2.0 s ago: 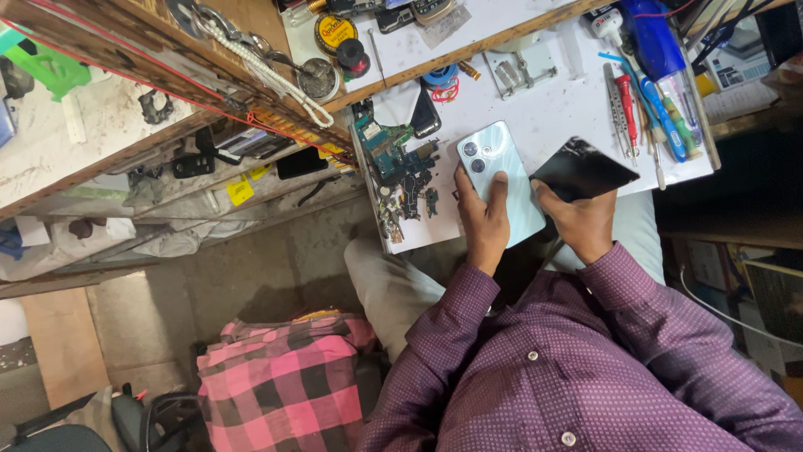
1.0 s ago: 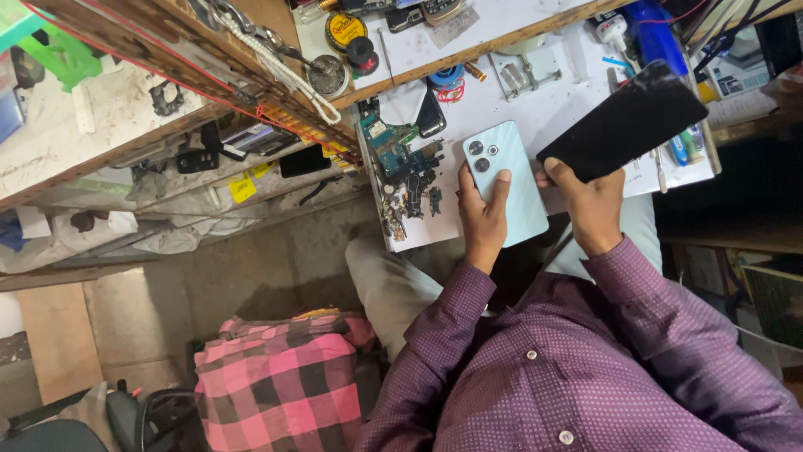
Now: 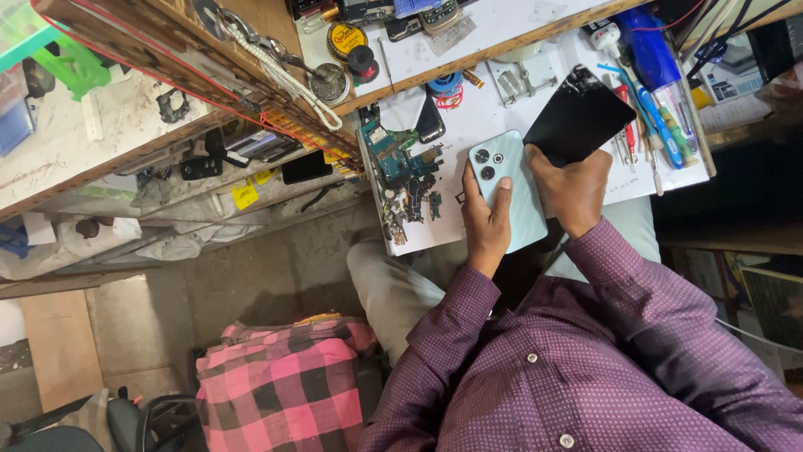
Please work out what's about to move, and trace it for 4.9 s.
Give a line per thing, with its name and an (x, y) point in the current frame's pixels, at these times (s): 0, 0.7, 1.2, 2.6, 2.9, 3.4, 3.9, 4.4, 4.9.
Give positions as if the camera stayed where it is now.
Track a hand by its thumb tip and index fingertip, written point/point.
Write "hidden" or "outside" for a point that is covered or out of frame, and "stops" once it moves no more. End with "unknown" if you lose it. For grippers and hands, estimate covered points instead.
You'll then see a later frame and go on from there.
light blue smartphone: (508, 192) (509, 193) (509, 193) (493, 183) (493, 184) (493, 183) (493, 184) (496, 184) (547, 214)
cracked black phone screen sheet: (578, 118) (578, 115) (600, 100) (600, 169) (596, 179) (592, 190) (582, 198) (581, 189) (617, 109)
left hand: (506, 181)/(476, 156) (508, 183)/(477, 155) (505, 180)/(476, 154) (492, 174)/(459, 158) (492, 174)/(455, 159) (494, 174)/(454, 160) (492, 175)/(452, 162) (496, 175)/(457, 159) (557, 221)/(542, 174)
right hand: (529, 149)/(540, 143) (530, 143)/(542, 133) (535, 147)/(549, 142) (548, 205)/(552, 204) (548, 205)/(553, 202) (547, 208)/(555, 202) (547, 207)/(554, 203) (542, 207)/(550, 199) (559, 171)/(563, 152)

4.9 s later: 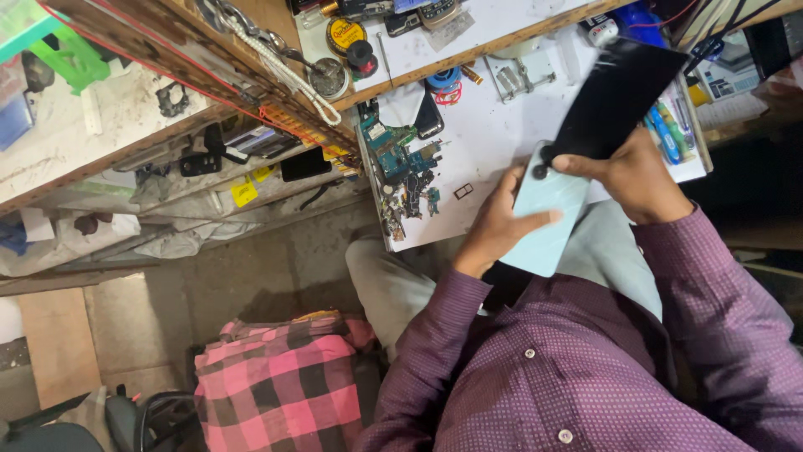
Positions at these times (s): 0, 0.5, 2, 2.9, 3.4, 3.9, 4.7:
light blue smartphone: (546, 211) (504, 195) (508, 209) (506, 212) (506, 211) (507, 211) (528, 271)
cracked black phone screen sheet: (615, 105) (618, 210) (582, 185) (600, 156) (601, 151) (601, 144) (610, 188)
left hand: (555, 217)/(540, 171) (489, 176)/(480, 160) (504, 185)/(479, 164) (504, 187)/(479, 168) (505, 189)/(480, 161) (507, 190)/(484, 161) (524, 227)/(507, 211)
right hand: (557, 167)/(561, 149) (557, 241)/(566, 228) (537, 192)/(545, 186) (538, 185)/(539, 185) (537, 185)/(539, 186) (533, 177)/(539, 177) (557, 234)/(559, 236)

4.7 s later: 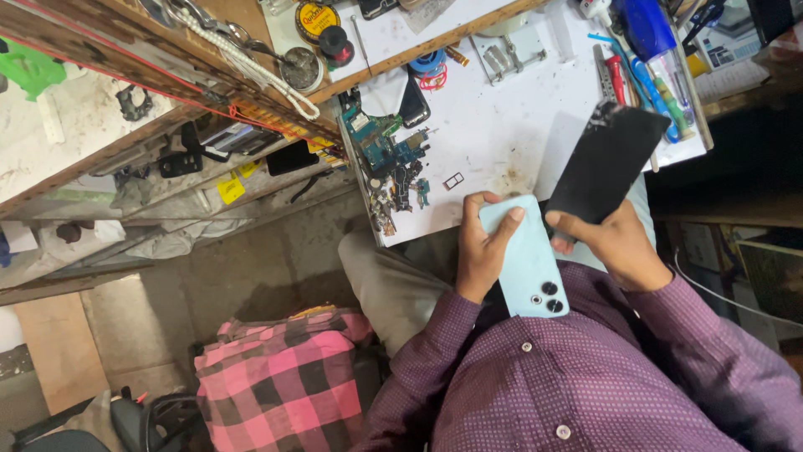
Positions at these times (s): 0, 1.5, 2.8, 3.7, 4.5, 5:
cracked black phone screen sheet: (606, 168) (604, 181) (615, 180) (617, 192) stops
left hand: (519, 213)/(501, 196) (523, 225)/(518, 207) (513, 221)/(511, 206) stops
right hand: (552, 219)/(554, 221) (551, 224)/(555, 223) (556, 228)/(555, 228) (554, 234)/(553, 240) stops

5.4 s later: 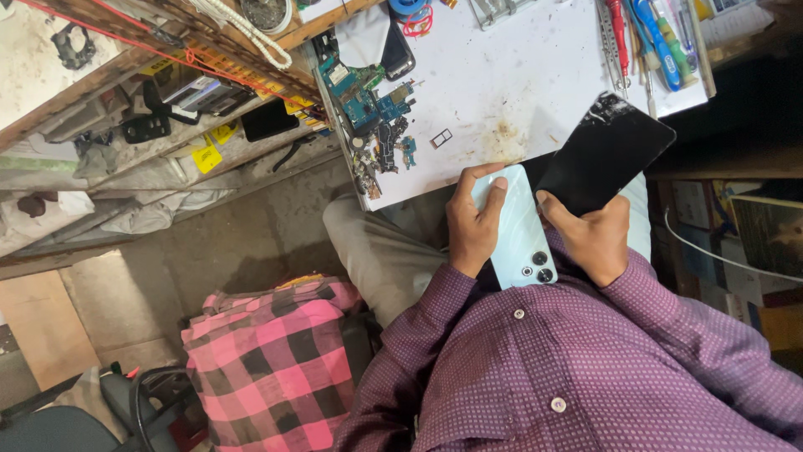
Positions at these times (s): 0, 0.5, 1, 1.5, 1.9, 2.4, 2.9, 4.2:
cracked black phone screen sheet: (605, 156) (603, 160) (609, 146) (612, 153) (607, 144) (602, 141) (598, 140) (593, 149)
left hand: (502, 181)/(499, 168) (502, 182)/(497, 169) (504, 184)/(499, 171) (518, 178)/(519, 168) (515, 176)/(517, 166) (514, 179)/(516, 169) (520, 180)/(520, 169) (523, 185)/(525, 176)

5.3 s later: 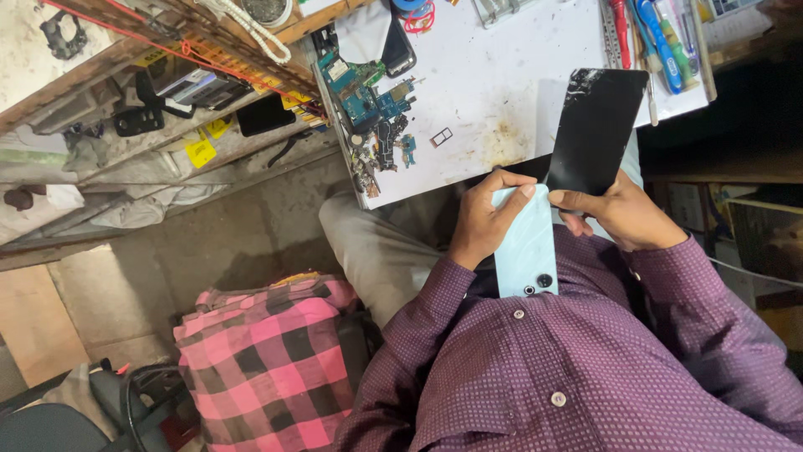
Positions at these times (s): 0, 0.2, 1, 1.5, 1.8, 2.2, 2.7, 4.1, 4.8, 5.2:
light blue smartphone: (524, 244) (522, 237) (523, 232) (525, 232) (525, 232) (525, 233) (524, 229) (522, 232) (523, 234) (522, 226)
cracked black phone screen sheet: (596, 134) (591, 125) (597, 122) (623, 123) (618, 121) (606, 118) (629, 129) (628, 136) (618, 132) (595, 111)
left hand: (529, 189)/(529, 181) (524, 184)/(520, 174) (543, 206)/(520, 166) (542, 206)/(516, 168) (541, 205)/(514, 165) (542, 206)/(516, 167) (535, 201)/(511, 171) (530, 205)/(508, 175) (533, 206)/(509, 174) (529, 199)/(499, 164)
right hand: (554, 198)/(561, 201) (551, 184)/(559, 196) (569, 181)/(584, 200) (571, 177)/(570, 181) (566, 174)/(568, 183) (567, 174)/(575, 186) (566, 181)/(573, 177) (552, 179)/(560, 177) (550, 180)/(555, 181) (565, 166)/(563, 168)

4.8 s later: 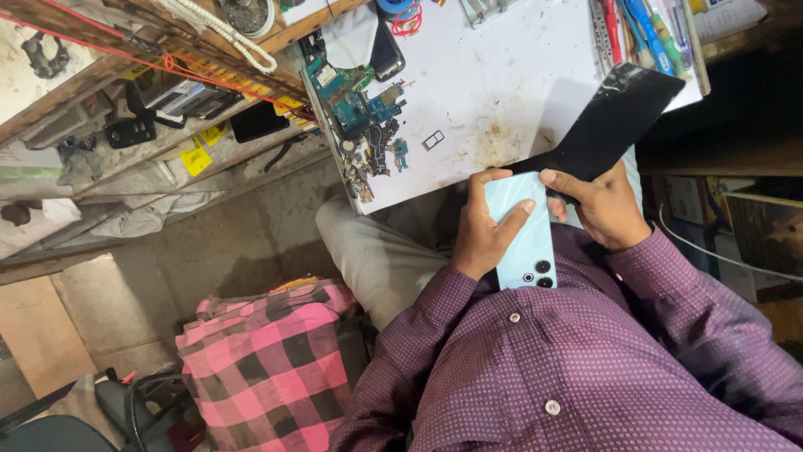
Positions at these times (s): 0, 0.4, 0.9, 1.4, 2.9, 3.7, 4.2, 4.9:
light blue smartphone: (521, 234) (519, 225) (515, 232) (517, 230) (529, 223) (546, 230) stops
cracked black phone screen sheet: (612, 128) (589, 107) (599, 119) (574, 108) (581, 103) (626, 153) (620, 151) (617, 151)
left hand: (529, 205)/(505, 173) (525, 197)/(494, 163) (532, 205)/(503, 158) (538, 208)/(508, 156) (565, 233)/(514, 162) (557, 253)/(537, 177) (557, 254)/(537, 179) (557, 257)/(540, 183)
right hand: (545, 178)/(551, 179) (560, 163)/(559, 165) (557, 173)/(560, 179) (559, 170)/(562, 171) (564, 170)/(572, 175) (585, 212)/(588, 209) (583, 210)/(590, 211) (579, 209)/(586, 210)

